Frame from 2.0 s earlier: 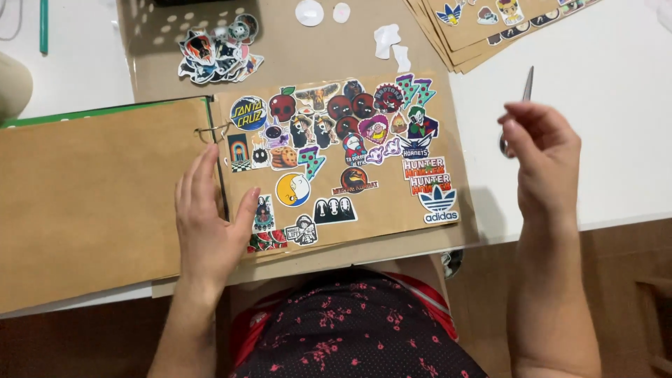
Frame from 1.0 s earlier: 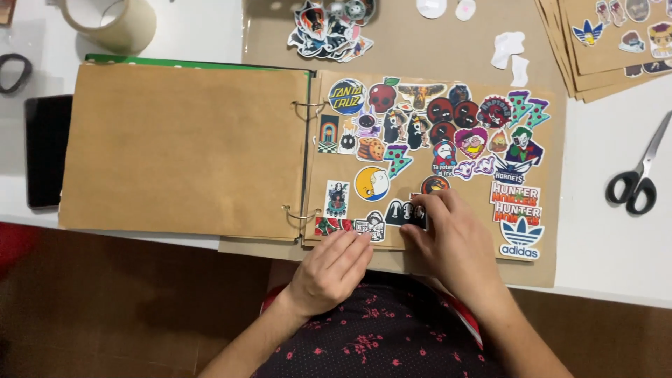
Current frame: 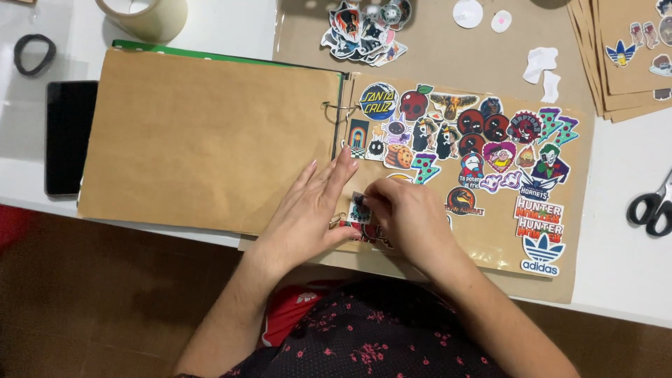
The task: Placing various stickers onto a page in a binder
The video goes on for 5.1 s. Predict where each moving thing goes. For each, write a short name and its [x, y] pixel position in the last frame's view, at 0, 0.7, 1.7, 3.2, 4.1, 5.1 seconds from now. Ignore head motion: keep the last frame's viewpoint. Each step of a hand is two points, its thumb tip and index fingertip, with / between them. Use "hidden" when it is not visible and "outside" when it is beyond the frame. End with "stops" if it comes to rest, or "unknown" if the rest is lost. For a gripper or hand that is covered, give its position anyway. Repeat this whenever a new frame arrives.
white rectangular sticker with dark figure: [360, 208] [360, 173] [353, 178] hidden hidden hidden
round yellow and white sticker: [399, 178] [399, 178] [399, 178] [397, 195] [381, 182] [383, 181]
left hand: [358, 237]/[346, 144] [355, 235]/[330, 152] [366, 228]/[346, 182] [394, 239]/[422, 143] [369, 224]/[373, 165] [373, 211]/[380, 185]
right hand: [373, 202]/[371, 200] [372, 167]/[372, 158] [381, 159]/[397, 143] [411, 196]/[411, 190] [389, 180]/[389, 165] [485, 216]/[490, 216]

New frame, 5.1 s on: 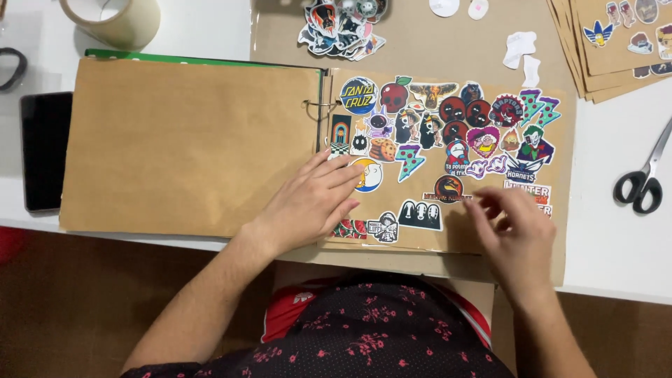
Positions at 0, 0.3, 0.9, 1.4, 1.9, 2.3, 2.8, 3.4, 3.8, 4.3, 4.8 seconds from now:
black sticker with three masked ghosts: [420, 215] [420, 215] [420, 215] [417, 214] [416, 218] [426, 232] [419, 231] [422, 231] [427, 234] stops
left hand: [357, 204]/[363, 178] [364, 207]/[368, 185] [375, 230]/[382, 166] [394, 240]/[408, 182] [394, 242]/[407, 184] [393, 233]/[390, 211] [402, 271]/[399, 242] [418, 273]/[413, 242] [450, 243]/[476, 160] [442, 235]/[465, 141] [441, 232]/[465, 138]
right hand: [468, 201]/[474, 201] [398, 242]/[397, 224] [434, 225]/[439, 200] [422, 227]/[427, 201] [427, 215]/[427, 212] [434, 228]/[435, 225] [423, 226]/[426, 224] [427, 247]/[427, 239] [446, 202]/[464, 184] [450, 192]/[454, 185] [452, 197]/[456, 192]

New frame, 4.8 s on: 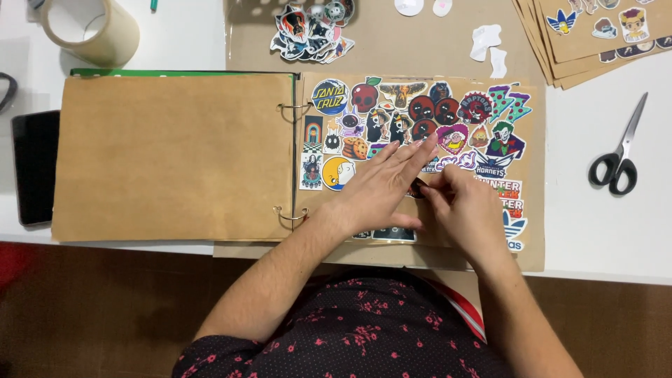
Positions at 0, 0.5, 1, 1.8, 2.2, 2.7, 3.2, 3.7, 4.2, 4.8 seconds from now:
Mortal Kombat dragon sticker: [419, 187] [419, 187] [440, 212] [404, 168] [404, 168] [405, 169] [408, 172] stops
left hand: [418, 228]/[434, 135] [419, 231]/[434, 136] [434, 223]/[403, 101] [393, 209]/[390, 186] [410, 223]/[398, 181] [421, 224]/[411, 170] [417, 213]/[404, 181] [335, 133]/[340, 85] [374, 268]/[375, 218] [376, 244]/[375, 228]
right hand: [429, 193]/[433, 189] [430, 195]/[434, 193] [440, 216]/[444, 214] [410, 167]/[421, 145] [410, 167]/[422, 150] [472, 194]/[487, 192] [523, 210]/[527, 217] [543, 215]/[550, 211] [473, 254]/[481, 232] [484, 212]/[499, 181]

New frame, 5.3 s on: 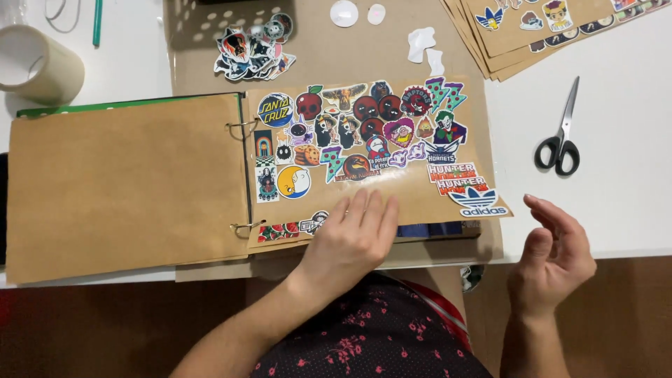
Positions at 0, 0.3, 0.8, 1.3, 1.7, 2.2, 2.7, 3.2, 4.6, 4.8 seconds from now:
brown binder page with Santa Cruz and logo stickers: [362, 163] [358, 167] [136, 132] [101, 154] [335, 168] [103, 148] [93, 166] [75, 172] [70, 183] [71, 183]
brown binder page with butterfly and cat stickers: hidden hidden [361, 174] [361, 174] [420, 153] hidden hidden hidden hidden hidden
left hand: [384, 214]/[392, 201] [408, 230]/[371, 231] [107, 213]/[94, 250] [66, 243]/outside [402, 250]/[372, 194] [95, 224]/[78, 232] [63, 246]/[9, 247] [74, 241]/[24, 245] [116, 237]/[96, 255] [118, 236]/[100, 254]
right hand: [543, 230]/[537, 204] [524, 236]/[537, 214] [448, 248]/[468, 219] [472, 250]/[447, 231] [469, 187]/[462, 179] [564, 187]/[572, 184] [432, 192]/[430, 172] [427, 187]/[435, 176] [340, 174]/[349, 178] [344, 175]/[348, 181]

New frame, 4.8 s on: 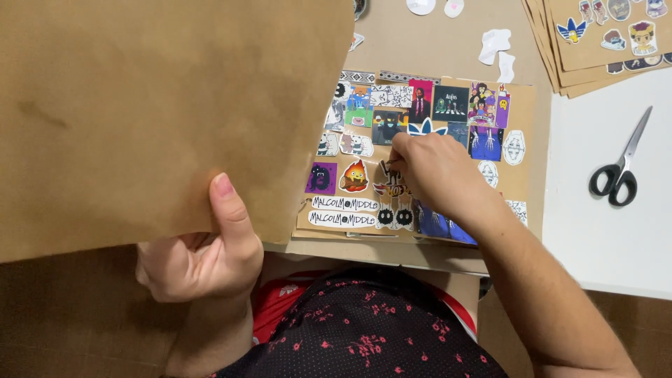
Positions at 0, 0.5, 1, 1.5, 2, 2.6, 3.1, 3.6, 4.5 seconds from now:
brown binder page with Santa Cruz and logo stickers: [168, 121] [260, 114] [415, 157] [417, 156] stops
Tung Tung Sahur sticker: [393, 175] [488, 135] [590, 172] [370, 174] [371, 174] [373, 175] [333, 198] [396, 158] [372, 175]
left hand: [214, 181]/[194, 196] [334, 189]/[313, 183] [459, 235]/[498, 220] [443, 236]/[449, 218] [441, 235]/[446, 219] [441, 233]/[447, 218] [440, 233]/[444, 224] [445, 230]/[448, 215] [445, 230]/[447, 222]
right hand: [405, 161]/[407, 167] [507, 138]/[508, 123] [636, 176]/[642, 177] [378, 170]/[373, 152] [379, 170]/[378, 158] [379, 171]/[377, 155] [342, 193]/[338, 176] [408, 147]/[407, 133] [377, 164]/[379, 154]

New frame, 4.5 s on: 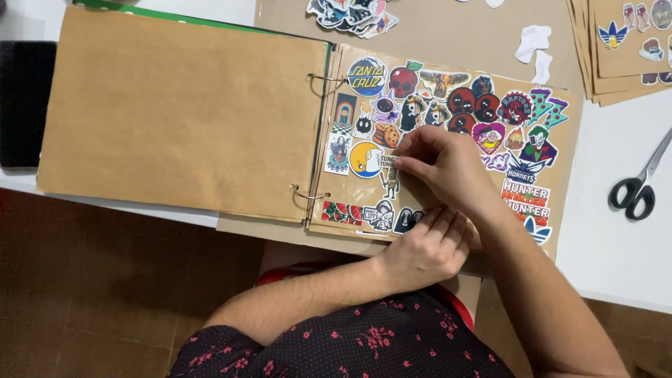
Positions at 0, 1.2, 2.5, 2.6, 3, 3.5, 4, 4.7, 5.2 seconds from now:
brown binder page with Santa Cruz and logo stickers: [444, 155] [447, 155] [153, 101] [152, 101] [150, 105] [168, 104] [434, 154] stops
orange flame character sticker: hidden hidden [377, 175] [376, 174] [377, 174] [404, 170] outside [471, 187] [465, 185]
left hand: [464, 241]/[466, 231] [463, 227]/[470, 207] [188, 196]/[141, 190] [187, 192]/[145, 184] [188, 191]/[168, 183] [236, 192]/[202, 189] [468, 244]/[470, 230] stops
right hand: [397, 163]/[400, 152] outside [383, 188]/[391, 165] [373, 187]/[390, 167] [376, 179]/[381, 170] [409, 177]/[420, 175] outside [480, 186]/[485, 158] [470, 184]/[480, 160]

